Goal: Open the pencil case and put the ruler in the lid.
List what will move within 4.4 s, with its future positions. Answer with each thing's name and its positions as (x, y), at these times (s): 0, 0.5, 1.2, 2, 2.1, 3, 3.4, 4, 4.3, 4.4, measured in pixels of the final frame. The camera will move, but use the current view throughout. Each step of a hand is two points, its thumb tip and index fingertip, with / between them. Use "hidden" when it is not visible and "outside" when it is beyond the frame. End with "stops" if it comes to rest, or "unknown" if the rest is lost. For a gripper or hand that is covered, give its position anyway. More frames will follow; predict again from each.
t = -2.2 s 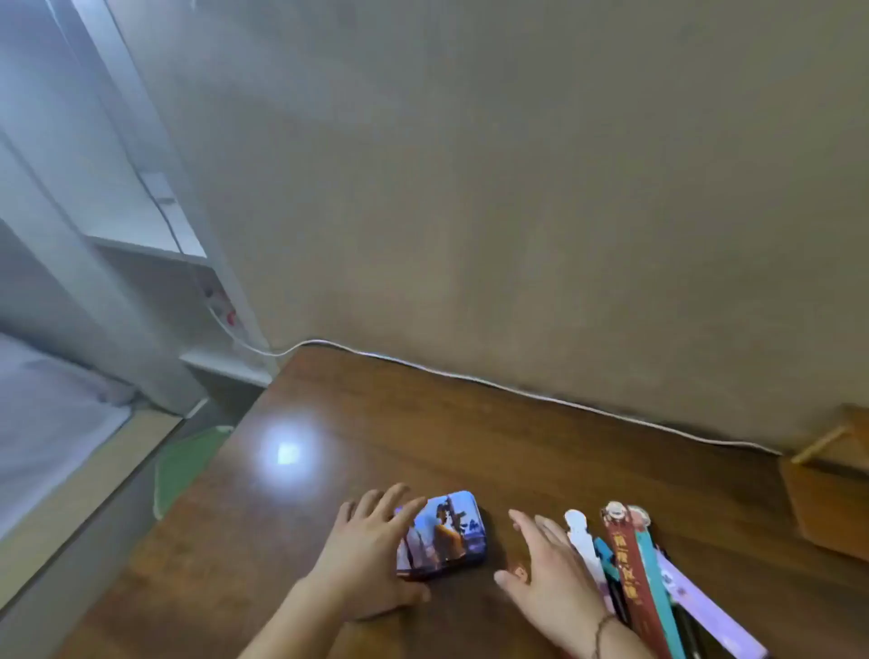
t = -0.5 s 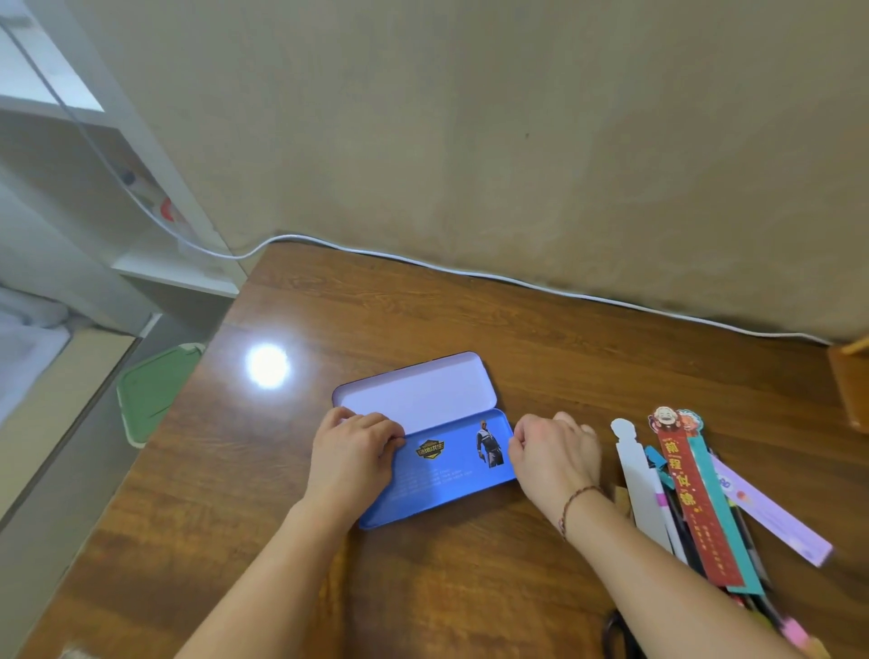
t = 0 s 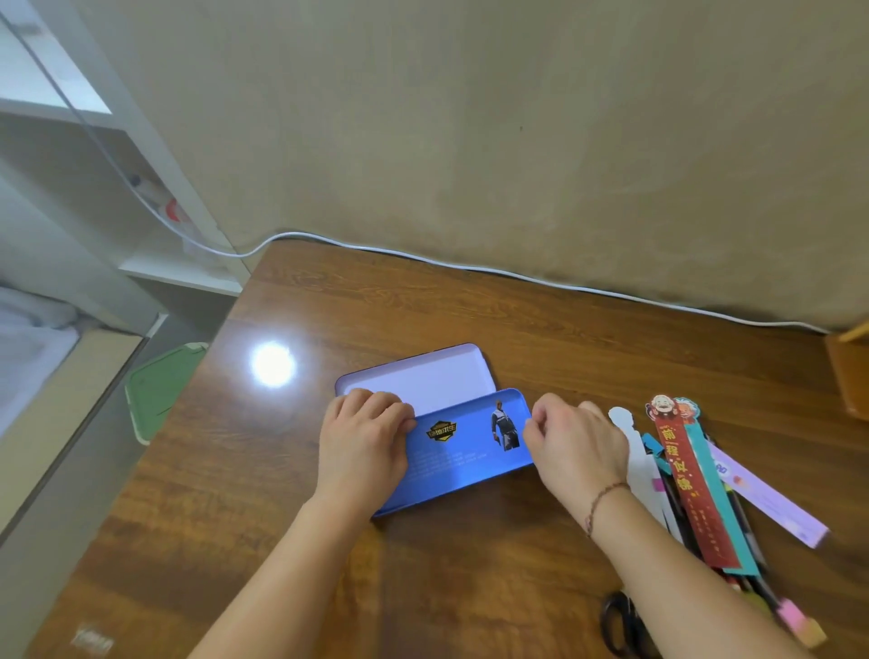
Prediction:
blue inner tray: (445, 451) (471, 571) (457, 576) stops
indigo bookmark ruler with white back: (641, 476) (641, 476) (641, 499) (629, 519) (626, 518) (618, 548) hidden hidden hidden hidden
lilac bookmark ruler: (763, 495) (763, 495) (763, 495) (763, 495) (763, 495) (638, 526) (647, 523) (624, 495) (627, 480) (619, 457)
dark red bookmark ruler: (694, 485) (694, 485) (694, 485) (694, 485) (694, 485) (694, 485) (694, 485) (702, 483) (646, 491) (637, 486)
left hand: (393, 422)/(402, 425) (432, 533)/(427, 541) (630, 502)/(630, 490) (667, 549)/(696, 543) (654, 538)/(690, 538) (644, 523)/(683, 515) (645, 527)/(705, 536) (636, 522)/(707, 548) (653, 528)/(717, 555) (641, 522)/(708, 552)
right hand: (533, 409)/(534, 422) (553, 527)/(560, 542) (635, 590)/(663, 560) (846, 573)/(845, 555) (843, 528)/(858, 512) outside outside (763, 585)/(763, 564) (721, 652)/(713, 632) (692, 654)/(677, 630)

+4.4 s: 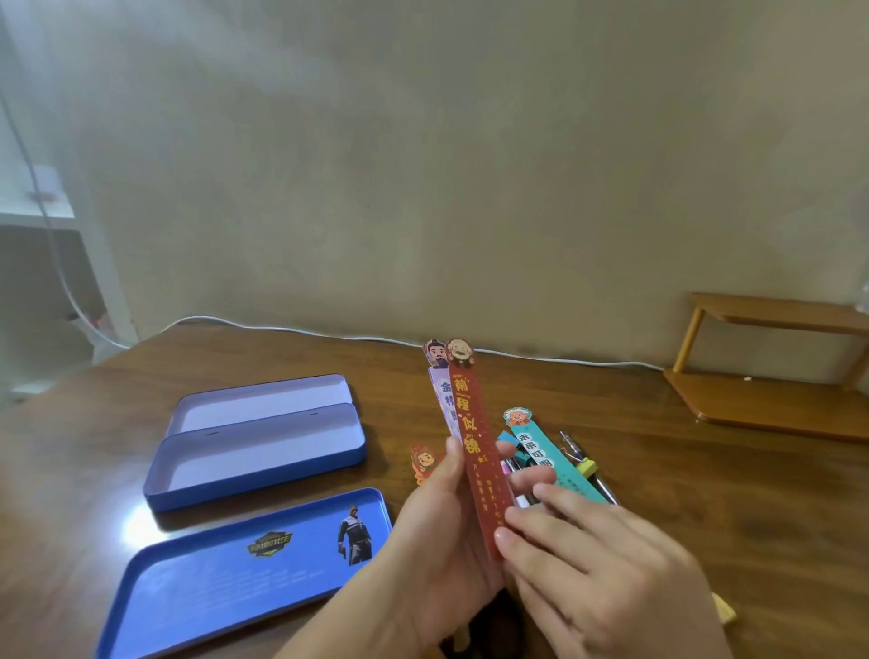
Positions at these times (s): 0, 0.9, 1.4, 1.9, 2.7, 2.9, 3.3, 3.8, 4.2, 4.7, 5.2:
dark red bookmark ruler: (479, 448) (446, 429) (463, 440) hidden hidden hidden hidden hidden hidden hidden hidden
teal bookmark ruler: (546, 457) (546, 457) (568, 407) (476, 441) (396, 409) (404, 410) (404, 411) (411, 414) (468, 434) (492, 530) hidden
bright red bookmark ruler: (424, 463) (424, 463) (424, 463) (424, 463) (508, 535) (516, 538) (536, 516) (558, 485) (506, 455) (486, 439) (486, 431)
left hand: (456, 434)/(527, 455) (431, 422)/(499, 441) (447, 433)/(515, 445) (451, 434)/(524, 448) (383, 408)/(440, 402) (393, 410)/(447, 406) (395, 408)/(450, 405) (401, 411)/(458, 412) (466, 439)/(559, 471) (472, 441)/(542, 461) (461, 435)/(534, 446)
right hand: (508, 552)/(497, 539) (595, 476)/(613, 455) (613, 465)/(609, 447) (500, 567)/(504, 524) (496, 595)/(531, 539) (507, 577)/(533, 520) (578, 530)/(576, 506) (608, 493)/(620, 503) (527, 522)/(541, 495) (515, 570)/(507, 492) (504, 543)/(508, 509)

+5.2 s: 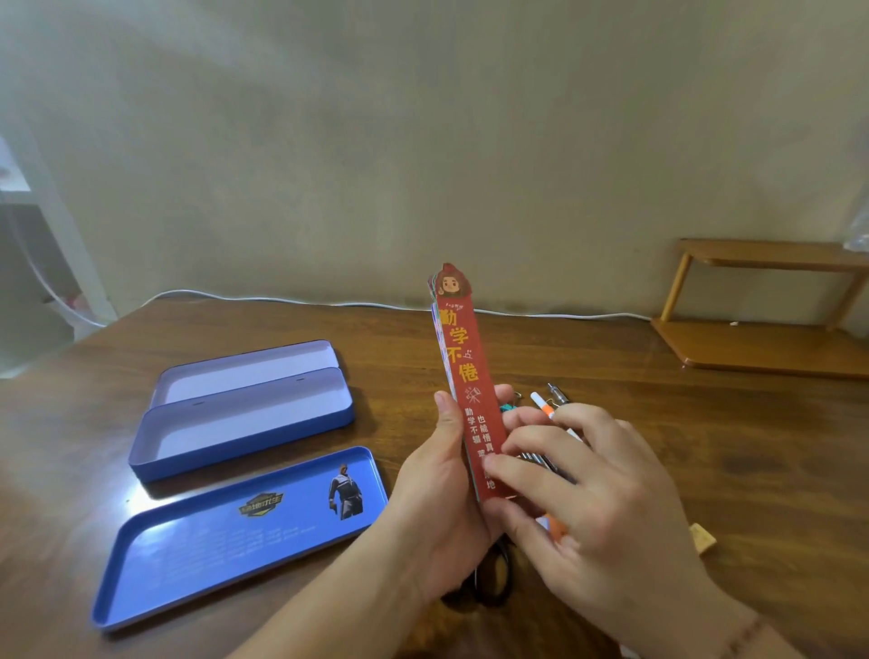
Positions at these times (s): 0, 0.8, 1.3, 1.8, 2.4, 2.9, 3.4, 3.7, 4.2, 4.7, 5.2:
bright red bookmark ruler: (471, 383) (466, 366) (402, 361) (421, 363) hidden hidden hidden hidden hidden hidden hidden
orange bookmark ruler: (554, 526) (554, 526) (504, 513) (582, 381) (505, 399) (494, 413) (471, 386) (477, 402) (377, 414) (280, 418) (269, 412)
left hand: (445, 388)/(519, 395) (480, 389)/(516, 382) (388, 344)/(416, 332) (414, 351)/(445, 340) (519, 423)/(543, 410) (491, 403)/(520, 388) (485, 398)/(480, 368) (522, 440)/(508, 392) (233, 354)/(260, 343) (198, 344)/(237, 332) (215, 383)/(232, 336)
right hand: (489, 487)/(493, 456) (497, 478)/(519, 461) (506, 538)/(533, 499) (584, 438)/(600, 425) (511, 477)/(508, 420) (539, 570)/(542, 498) (530, 491)/(541, 472) (525, 505)/(534, 483) (451, 546)/(436, 476) (371, 501)/(327, 456) (338, 480)/(314, 436)

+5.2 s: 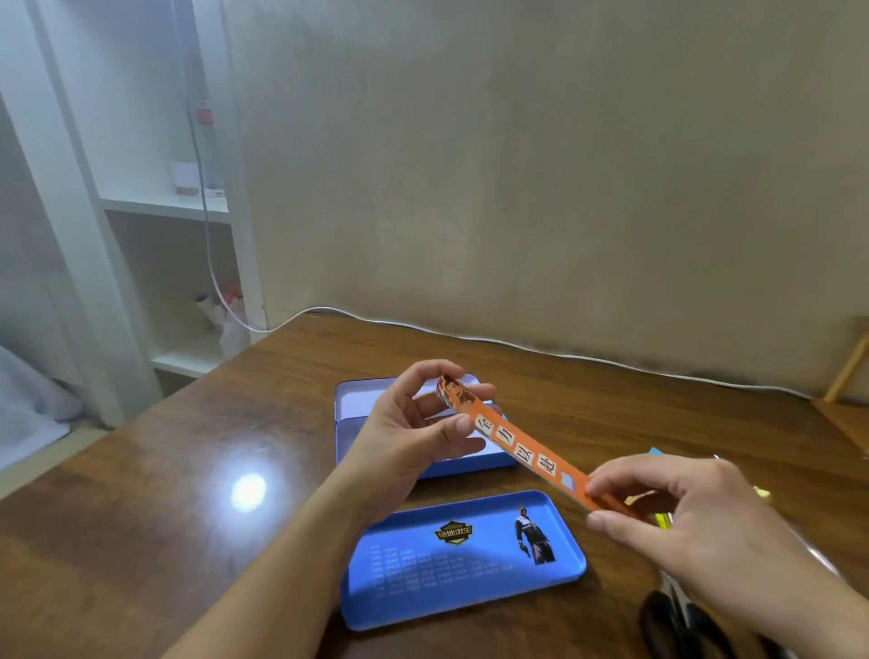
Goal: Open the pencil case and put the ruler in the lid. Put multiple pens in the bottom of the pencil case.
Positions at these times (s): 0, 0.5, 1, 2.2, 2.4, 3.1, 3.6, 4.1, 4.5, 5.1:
blue tin pencil case: (424, 427) (424, 427) (424, 427) (424, 427) (424, 427) (439, 445) (449, 453) stops
orange bookmark ruler: (536, 457) (491, 473) (491, 476) (430, 435) (427, 434) (447, 457) (453, 461) (440, 463) stops
black gel pen: (769, 627) (769, 627) (769, 627) (769, 627) (769, 627) (769, 627) (769, 627) (769, 627) (768, 612) (763, 565)
left hand: (484, 421)/(471, 374) (457, 403)/(461, 361) (472, 414)/(455, 345) (368, 437)/(373, 401) (379, 451)/(380, 404) (402, 473)/(398, 439) (409, 466)/(408, 429) (699, 531)/(693, 507) (692, 576)/(691, 546) (743, 548)/(753, 530)
right hand: (581, 531)/(574, 486) (544, 613)/(516, 502) (532, 641)/(530, 567) (480, 430)/(469, 425) (467, 425)/(456, 422) (487, 456)/(487, 435) (577, 416)/(578, 414) (799, 541)/(807, 544) (747, 589)/(793, 606) (797, 565)/(799, 593)

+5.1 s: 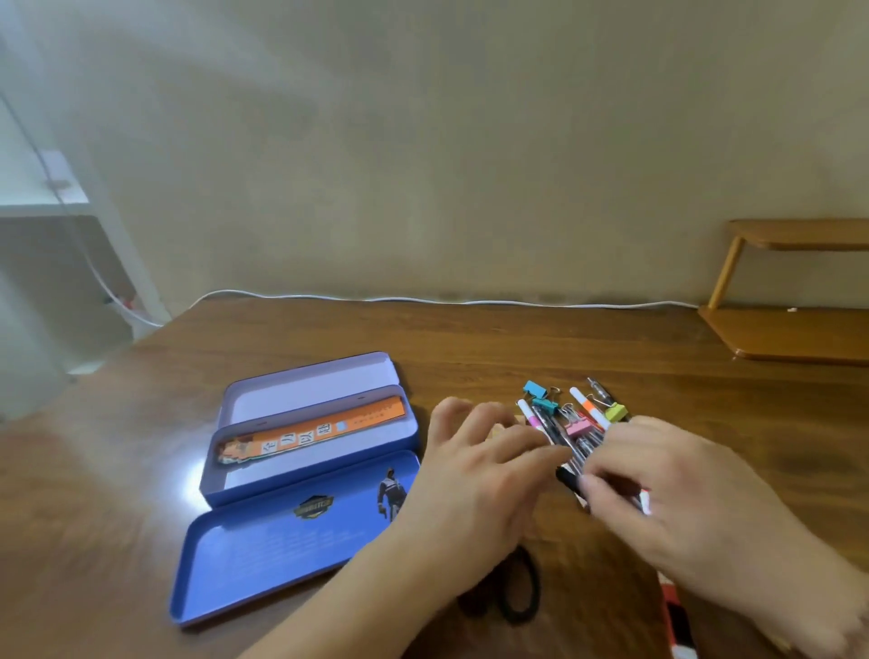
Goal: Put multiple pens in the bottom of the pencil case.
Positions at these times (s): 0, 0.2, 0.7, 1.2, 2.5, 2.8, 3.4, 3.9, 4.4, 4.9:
blue inner tray: (300, 533) (300, 533) (300, 533) (316, 534) (386, 555) stops
black gel pen: (570, 480) (556, 429) (592, 416) (360, 497) stops
black gel pen: hidden hidden hidden hidden (536, 465) (530, 465) (371, 487) (331, 537) (321, 518) (314, 519)
left hand: (552, 467)/(569, 448) (532, 446)/(538, 425) (480, 450)/(484, 416) (194, 526)/(197, 521) (315, 511)/(333, 499) (317, 512)/(333, 502) (320, 514)/(339, 514) (304, 493)/(342, 508) (324, 532)/(337, 512) (321, 526)/(339, 511)
right hand: (581, 476)/(597, 500) (576, 435)/(584, 421) (579, 429)/(556, 413) (367, 494)/(364, 492) (550, 459)/(578, 483) (541, 467)/(581, 495) (409, 471)/(411, 468) (446, 520)/(369, 486) (439, 503)/(442, 496) (547, 438)/(554, 450)

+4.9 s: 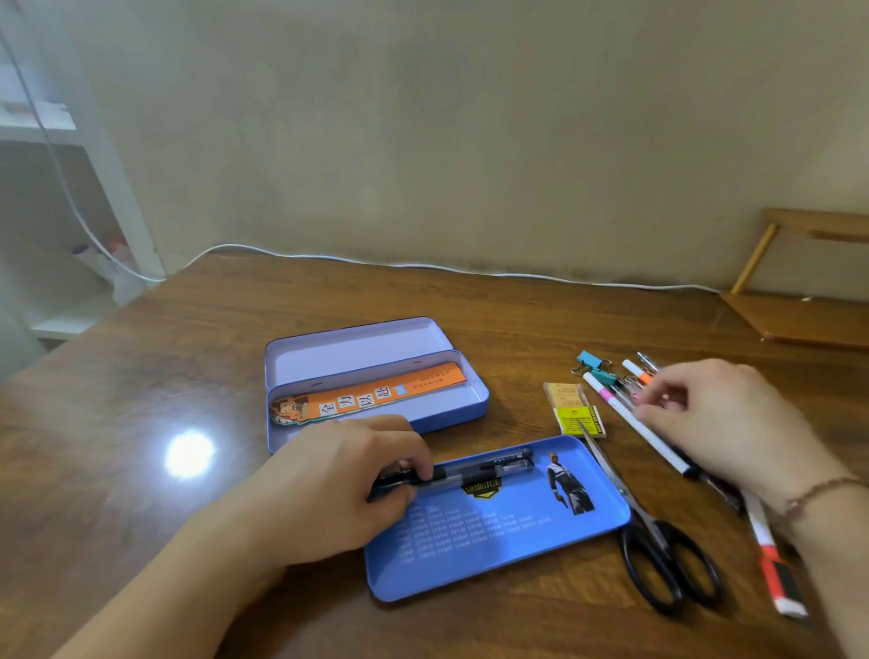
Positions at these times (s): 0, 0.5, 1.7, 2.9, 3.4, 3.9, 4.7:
black gel pen: hidden (678, 445) (473, 495) (487, 484) stops
black gel pen: hidden hidden (674, 430) (684, 446) (513, 421) (512, 423) (482, 500)
left hand: (416, 489)/(433, 474) (416, 490)/(431, 476) (445, 501)/(447, 495) (441, 465)/(440, 465) (477, 473)/(461, 427) (467, 476)/(455, 454) (456, 510)/(464, 478)
right hand: (629, 406)/(640, 417) (661, 450)/(677, 459) (527, 491)/(528, 486) (658, 446)/(683, 453) (537, 415)/(540, 407) (534, 406)/(540, 401) (517, 493)/(512, 478)

